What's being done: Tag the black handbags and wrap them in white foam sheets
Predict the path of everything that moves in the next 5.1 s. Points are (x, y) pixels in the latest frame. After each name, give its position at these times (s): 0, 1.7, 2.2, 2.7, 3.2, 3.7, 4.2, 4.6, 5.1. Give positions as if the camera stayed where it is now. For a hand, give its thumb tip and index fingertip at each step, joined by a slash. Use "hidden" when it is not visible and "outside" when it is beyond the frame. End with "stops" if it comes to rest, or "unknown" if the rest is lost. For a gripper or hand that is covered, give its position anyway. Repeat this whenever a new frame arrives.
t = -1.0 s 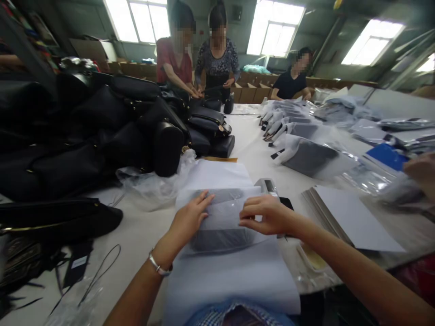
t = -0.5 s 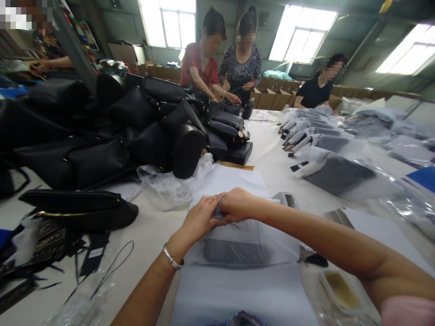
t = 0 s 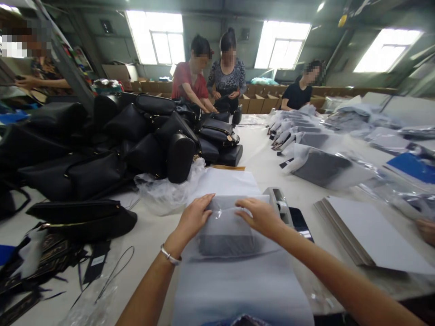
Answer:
black handbag wrapped in white sheet: (226, 226) hidden hidden hidden hidden hidden (326, 177) stops
black handbag with tag: (85, 221) (85, 221) (85, 221) (93, 216) (110, 228) (145, 249) (221, 223) (234, 229) (231, 231)
left hand: (213, 210)/(217, 193) (260, 183)/(257, 172) (179, 217)/(179, 204) (46, 218)/(29, 201) (80, 243)/(65, 229) (124, 265)/(92, 252) (188, 245)/(186, 216) (181, 256)/(197, 233) (219, 242)/(212, 217)

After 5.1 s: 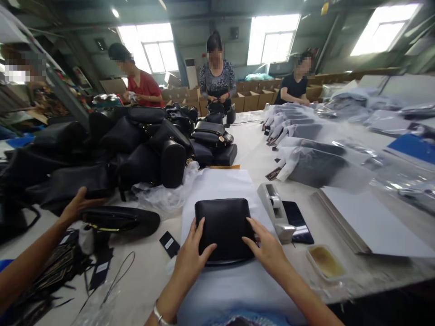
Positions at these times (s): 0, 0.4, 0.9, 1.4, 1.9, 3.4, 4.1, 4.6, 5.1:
black handbag with tag: (224, 230) (225, 232) (227, 230) (227, 231) (226, 223) (225, 240) stops
white foam sheet: (226, 243) (226, 243) (226, 243) (226, 243) (224, 211) (227, 218) (226, 229) (228, 245) (228, 248)
left hand: (211, 241)/(204, 218) (214, 242)/(205, 219) (219, 239)/(217, 217) (213, 240)/(216, 218) (220, 244)/(216, 220) (194, 232)/(206, 219) (190, 251)/(200, 241) (220, 259)/(227, 240) (223, 261)/(227, 242)
right hand: (248, 234)/(248, 217) (272, 241)/(266, 228) (318, 255)/(321, 251) (225, 180)/(225, 176) (223, 175)/(221, 177) (245, 216)/(236, 216) (259, 244)/(247, 243) (260, 312)/(252, 290) (254, 306)/(252, 308)

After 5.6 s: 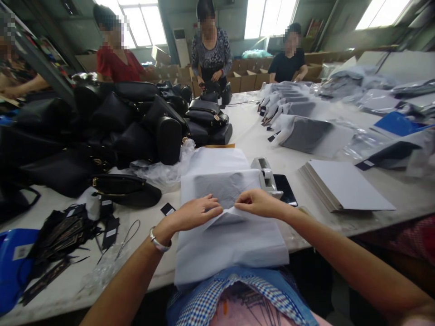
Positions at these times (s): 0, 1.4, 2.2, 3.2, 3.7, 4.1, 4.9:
white foam sheet: (221, 206) (222, 196) (218, 198) stops
left hand: (222, 214)/(223, 210) (206, 193)/(208, 189) (223, 210)/(229, 199) stops
right hand: (236, 207)/(237, 212) (235, 190)/(238, 190) (276, 184)/(273, 187) (281, 202)/(281, 204) (229, 189)/(233, 188) (242, 172)/(247, 167) (280, 196)/(279, 195)

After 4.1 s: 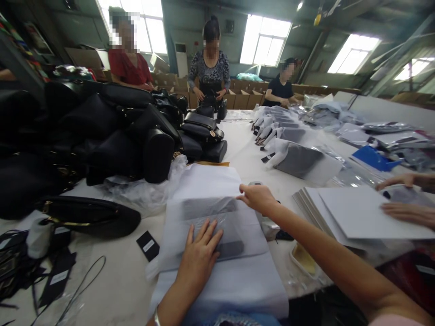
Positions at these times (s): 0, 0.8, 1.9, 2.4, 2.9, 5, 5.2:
left hand: (211, 249)/(223, 231) (211, 248)/(223, 232) (188, 222)/(187, 200) (186, 223)/(186, 199) (193, 218)/(196, 202) (13, 214)/outside (50, 227)/(13, 202)
right hand: (238, 199)/(243, 193) (282, 235)/(278, 231) (197, 228)/(202, 226) (191, 225)/(196, 209) (220, 242)/(213, 225) (205, 193)/(197, 181) (122, 220)/(119, 196)

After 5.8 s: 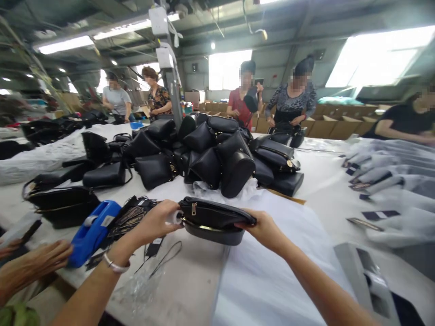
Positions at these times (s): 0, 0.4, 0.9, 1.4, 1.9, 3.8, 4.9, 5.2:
black handbag with tag: (214, 221) (284, 260) (296, 283) (292, 277) (291, 275) (290, 270) (310, 294) (310, 294)
white foam sheet: (272, 263) (272, 263) (272, 263) (272, 263) (272, 263) (301, 254) (321, 273) (309, 281)
left hand: (183, 225)/(184, 212) (226, 265)/(245, 233) (251, 302)/(259, 257) (272, 300)/(284, 273) (264, 295)/(286, 272) (261, 286)/(280, 268) (270, 246)/(290, 247) (254, 273)/(268, 274)
right hand: (236, 223)/(230, 214) (337, 292)/(318, 271) outside/(329, 302) outside (430, 316)/(421, 308) (297, 204)/(293, 202) (322, 298)/(308, 283) (328, 309)/(309, 296)

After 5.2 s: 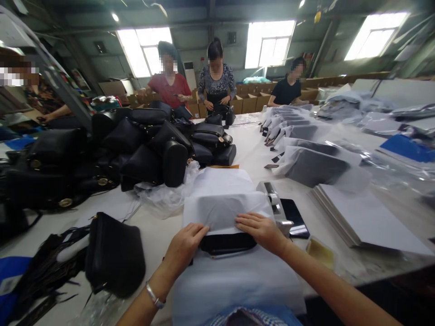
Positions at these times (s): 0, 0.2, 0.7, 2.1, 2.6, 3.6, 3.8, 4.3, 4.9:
white foam sheet: (228, 217) (226, 222) (226, 235) (227, 242) stops
left hand: (198, 234)/(209, 229) (213, 237)/(216, 225) (225, 250)/(229, 231) stops
right hand: (245, 228)/(235, 227) (247, 232)/(236, 231) (259, 302)/(251, 278) (248, 299)/(246, 303) (305, 253)/(299, 242) outside/(262, 292) outside/(258, 289) (263, 324)/(255, 300) (258, 306)/(256, 306)

